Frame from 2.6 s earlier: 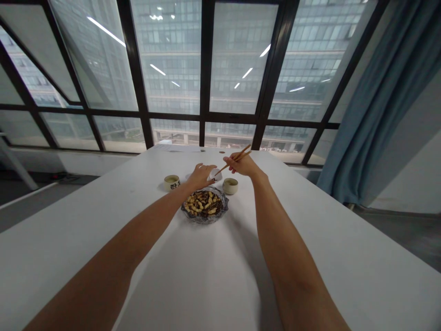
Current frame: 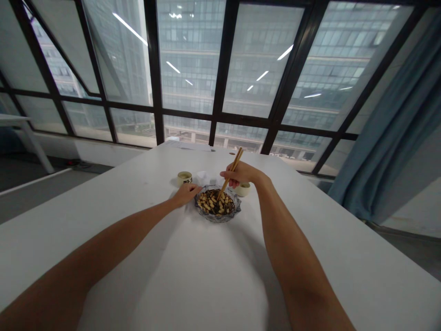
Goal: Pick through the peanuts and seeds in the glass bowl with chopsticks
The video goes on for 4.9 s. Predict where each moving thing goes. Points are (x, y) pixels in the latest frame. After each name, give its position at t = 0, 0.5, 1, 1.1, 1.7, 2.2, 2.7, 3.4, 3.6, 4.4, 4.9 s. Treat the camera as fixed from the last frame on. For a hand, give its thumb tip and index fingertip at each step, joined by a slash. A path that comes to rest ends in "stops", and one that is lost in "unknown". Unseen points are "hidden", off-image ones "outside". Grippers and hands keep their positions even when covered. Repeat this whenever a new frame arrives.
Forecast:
pair of wooden chopsticks: (231, 173) (240, 168) (246, 163) (246, 161) (247, 157) (252, 159) (265, 159) (269, 161) (268, 161) (273, 157) (264, 155)
left hand: (203, 187)/(191, 194) (193, 180)/(189, 183) (188, 182)/(177, 169) (188, 183)/(178, 169) (189, 186)/(185, 171) (189, 180)/(179, 167) (239, 189)/(235, 172) (238, 199)/(241, 184) (237, 198)/(242, 184) (242, 194)/(237, 183) (205, 181)/(203, 168)
right hand: (218, 176)/(228, 181) (226, 168)/(235, 174) (230, 162)/(240, 169) (230, 161)/(239, 168) (228, 156)/(238, 164) (236, 158)/(245, 166) (253, 159)/(260, 167) (256, 162)/(263, 168) (257, 161)/(263, 169) (259, 157)/(265, 164) (249, 150)/(256, 159)

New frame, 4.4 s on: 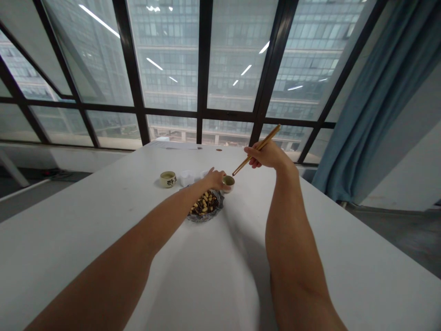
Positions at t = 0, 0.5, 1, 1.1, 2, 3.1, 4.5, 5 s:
pair of wooden chopsticks: (256, 150) (248, 149) (229, 151) (225, 153) (220, 179) (228, 159) (230, 151) (231, 152)
small white cup: (186, 178) (186, 178) (195, 172) (195, 172) (189, 178) stops
left hand: (231, 190)/(226, 179) (194, 180)/(191, 167) (194, 179)/(197, 161) (195, 179)/(197, 161) (188, 177)/(184, 180) (181, 184)/(175, 193) (173, 185)/(169, 170) (177, 184)/(168, 172)
right hand: (244, 151)/(249, 158) (233, 145)/(241, 154) (214, 147)/(222, 156) (211, 149)/(219, 157) (205, 180)/(218, 183) (213, 157)/(222, 165) (211, 151)/(222, 160) (213, 152)/(224, 162)

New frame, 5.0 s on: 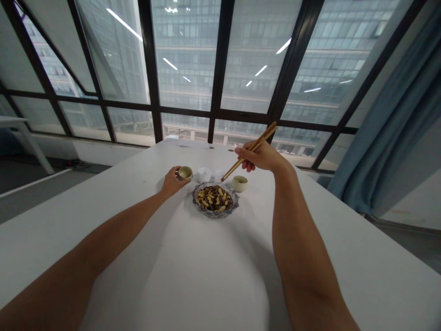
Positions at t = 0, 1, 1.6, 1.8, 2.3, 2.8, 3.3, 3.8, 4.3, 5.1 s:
pair of wooden chopsticks: (249, 152) (253, 154) (254, 151) (252, 152) (251, 155) (235, 170) (237, 168) (236, 173) (232, 170) (230, 169)
small white cup: (220, 176) (220, 176) (226, 169) (227, 170) (226, 173) (223, 176) stops
left hand: (190, 180)/(182, 168) (213, 174)/(208, 162) (220, 177)/(228, 163) (222, 178)/(229, 163) (225, 179)/(225, 167) (211, 172)/(208, 173) (196, 184)/(187, 192) stops
right hand: (231, 150)/(241, 161) (238, 155)/(246, 163) (241, 150)/(247, 158) (239, 150)/(245, 159) (236, 152)/(244, 163) (220, 172)/(231, 177) (223, 165)/(232, 172) (224, 172)/(234, 177) (217, 171)/(228, 177) (217, 170)/(227, 176)

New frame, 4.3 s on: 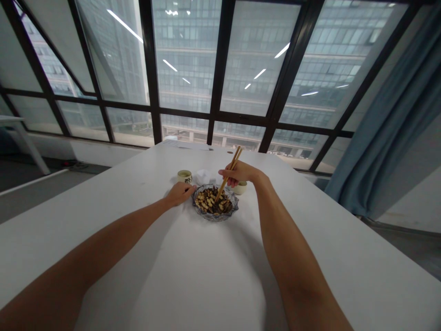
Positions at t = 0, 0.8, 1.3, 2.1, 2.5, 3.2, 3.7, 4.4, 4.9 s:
pair of wooden chopsticks: (229, 174) (228, 172) (226, 175) (226, 175) (238, 165) (249, 152) (250, 154) (252, 156) (256, 152)
left hand: (196, 187)/(185, 195) (196, 187)/(185, 195) (196, 187)/(185, 195) (195, 186)/(186, 195) (187, 178)/(182, 171) (193, 184)/(187, 169) (191, 182)/(184, 169) (209, 174)/(202, 163) (222, 183)/(225, 168)
right hand: (214, 175)/(225, 180) (214, 173)/(224, 180) (212, 174)/(224, 181) (213, 177)/(224, 181) (225, 164)/(233, 170) (235, 146)/(240, 157) (234, 148)/(241, 160) (237, 154)/(245, 162) (241, 151)/(247, 159)

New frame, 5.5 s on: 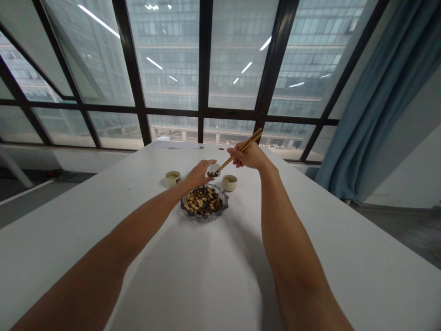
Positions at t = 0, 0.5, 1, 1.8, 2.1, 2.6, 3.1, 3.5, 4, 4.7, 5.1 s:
pair of wooden chopsticks: (239, 151) (241, 149) (232, 151) (220, 161) (225, 152) (221, 166) (226, 163) (220, 168) (220, 168) (227, 161) (229, 162)
left hand: (214, 179)/(216, 162) (211, 177)/(207, 165) (199, 177)/(203, 160) (203, 177)/(200, 161) (201, 177)/(199, 163) (196, 177)/(192, 168) (179, 181)/(173, 170) (180, 181)/(173, 171) (178, 181)/(174, 171) (177, 182)/(174, 172) (179, 183)/(170, 170)
right hand: (225, 150)/(232, 156) (227, 148)/(234, 155) (218, 147)/(226, 156) (207, 161)/(215, 167) (214, 152)/(220, 160) (211, 168)/(219, 172) (214, 164)/(222, 170) (208, 169)/(216, 173) (207, 171)/(215, 176) (213, 163)/(222, 169) (214, 163)/(224, 168)

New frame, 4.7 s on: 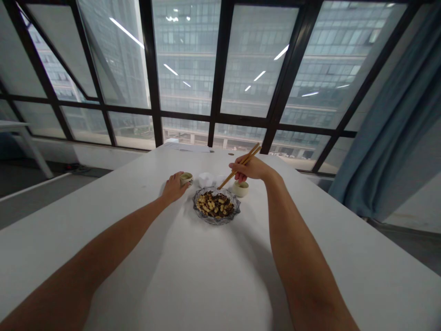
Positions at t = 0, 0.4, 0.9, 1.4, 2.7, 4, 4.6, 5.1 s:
pair of wooden chopsticks: (240, 166) (242, 167) (251, 161) (251, 158) (230, 175) (250, 158) stops
left hand: (187, 183)/(185, 173) (189, 185)/(181, 172) (188, 186)/(180, 171) (188, 189)/(183, 174) (191, 190)/(187, 174) (188, 183)/(179, 174) (225, 183)/(221, 168) (225, 185)/(229, 167)
right hand: (226, 168)/(235, 174) (227, 167)/(237, 173) (235, 159)/(244, 167) (231, 159)/(242, 167) (216, 179)/(227, 183) (234, 156)/(241, 164) (239, 157)/(246, 164) (239, 156)/(246, 164)

